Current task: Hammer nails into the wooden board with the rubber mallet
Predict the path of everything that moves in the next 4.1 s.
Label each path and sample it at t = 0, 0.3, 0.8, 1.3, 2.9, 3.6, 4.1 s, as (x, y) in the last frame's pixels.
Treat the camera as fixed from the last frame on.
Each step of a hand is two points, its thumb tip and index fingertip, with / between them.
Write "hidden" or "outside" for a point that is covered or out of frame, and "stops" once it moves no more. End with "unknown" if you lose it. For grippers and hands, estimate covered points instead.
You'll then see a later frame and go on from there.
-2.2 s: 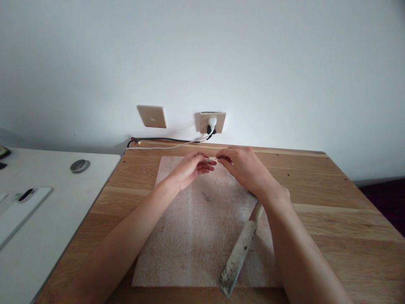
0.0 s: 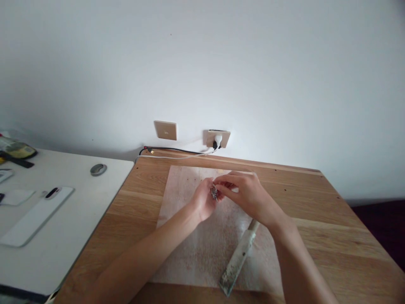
wooden board: (213, 221) (213, 221) (213, 221) (213, 221) (158, 217) (180, 218) (214, 227)
bunch of small nails: (214, 193) (219, 201) (217, 203) hidden (228, 225) stops
left hand: (216, 179)/(219, 180) (222, 182)/(220, 190) (225, 188)/(221, 197) (229, 193)/(223, 208) (97, 206)/(96, 210) (127, 214)/(128, 208) (157, 233)/(159, 222)
right hand: (220, 184)/(215, 187) (246, 193)/(239, 189) (273, 231)/(267, 229) (271, 235)/(266, 231) unknown

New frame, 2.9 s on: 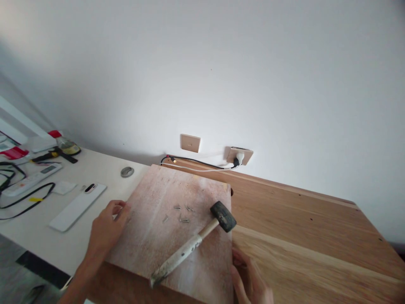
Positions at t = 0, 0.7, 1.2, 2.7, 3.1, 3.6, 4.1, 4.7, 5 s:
wooden board: (177, 225) (199, 230) (232, 247) stops
rubber mallet: (198, 239) (198, 239) (198, 239) (309, 265) (309, 274) (307, 272) (306, 272) (301, 268) (304, 265)
left hand: (127, 206)/(125, 209) (151, 217)/(150, 212) (177, 241)/(178, 231) (217, 236)/(217, 244) (262, 212)/(266, 213) (260, 208)/(266, 212) (263, 210)/(267, 214) (261, 211)/(271, 210) (261, 211)/(268, 209)

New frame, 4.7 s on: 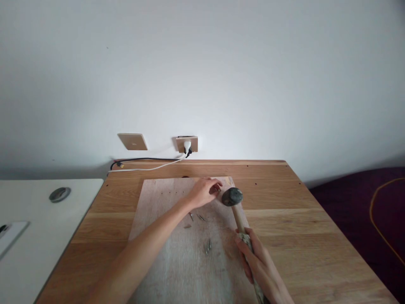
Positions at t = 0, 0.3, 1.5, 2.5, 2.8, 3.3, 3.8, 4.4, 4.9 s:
rubber mallet: (243, 232) (244, 230) (240, 223) (242, 228) (242, 229) (242, 229) (242, 229) (239, 225) (227, 218)
small metal nail: hidden hidden hidden hidden (213, 206) (210, 188) (210, 189) (212, 188) (208, 188)
left hand: (216, 192)/(222, 189) (215, 192)/(221, 189) (215, 192)/(222, 187) (208, 220)/(209, 222) (208, 209)/(212, 212) (208, 191)/(212, 192) (207, 191)/(211, 193) (205, 192)/(212, 188) (205, 193)/(212, 184)
right hand: (237, 235)/(235, 234) (236, 232)/(234, 229) (234, 224)/(232, 224) (238, 234)/(234, 233) (238, 234)/(233, 233) (238, 233)/(233, 232) (238, 233)/(233, 232) (234, 230)/(230, 226) (220, 223)/(219, 219)

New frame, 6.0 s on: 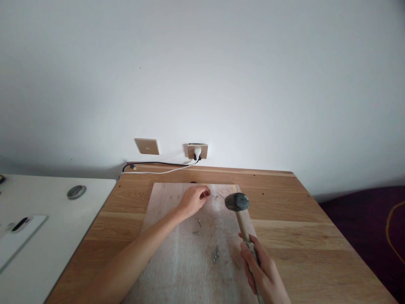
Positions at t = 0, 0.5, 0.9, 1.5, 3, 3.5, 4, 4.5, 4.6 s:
rubber mallet: (246, 236) (236, 229) (225, 227) (230, 229) (223, 224) (216, 224) (218, 225) (223, 225) (223, 224)
left hand: (208, 196)/(209, 197) (207, 199)/(209, 198) (204, 199)/(210, 189) (196, 224)/(200, 225) (199, 199)/(203, 193) (195, 199)/(203, 188) (178, 254)/(185, 256) unknown
right hand: (242, 243)/(237, 238) (231, 234)/(229, 229) (219, 229)/(219, 227) (224, 233)/(223, 230) (217, 228)/(217, 226) (210, 228)/(211, 225) (212, 228)/(213, 227) (216, 229)/(218, 227) (217, 230)/(218, 227)

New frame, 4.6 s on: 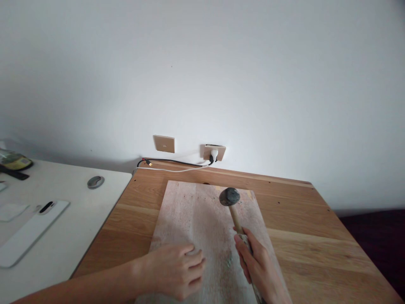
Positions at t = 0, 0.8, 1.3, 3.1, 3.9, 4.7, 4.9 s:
rubber mallet: (239, 230) (240, 231) (236, 231) (257, 240) (248, 239) stops
small metal nail: (196, 252) (208, 193) (207, 196) stops
small metal nail: hidden hidden hidden hidden hidden (214, 213) (195, 193)
left hand: (197, 281)/(194, 279) (205, 196)/(211, 195) (204, 200)/(208, 200) (229, 277)/(229, 289) (223, 248)/(224, 261) (208, 217)/(213, 218) (195, 196)/(199, 196)
right hand: (234, 235)/(232, 232) (235, 236)/(232, 232) (233, 235)/(229, 231) (253, 241)/(247, 237) (243, 242)/(239, 239) stops

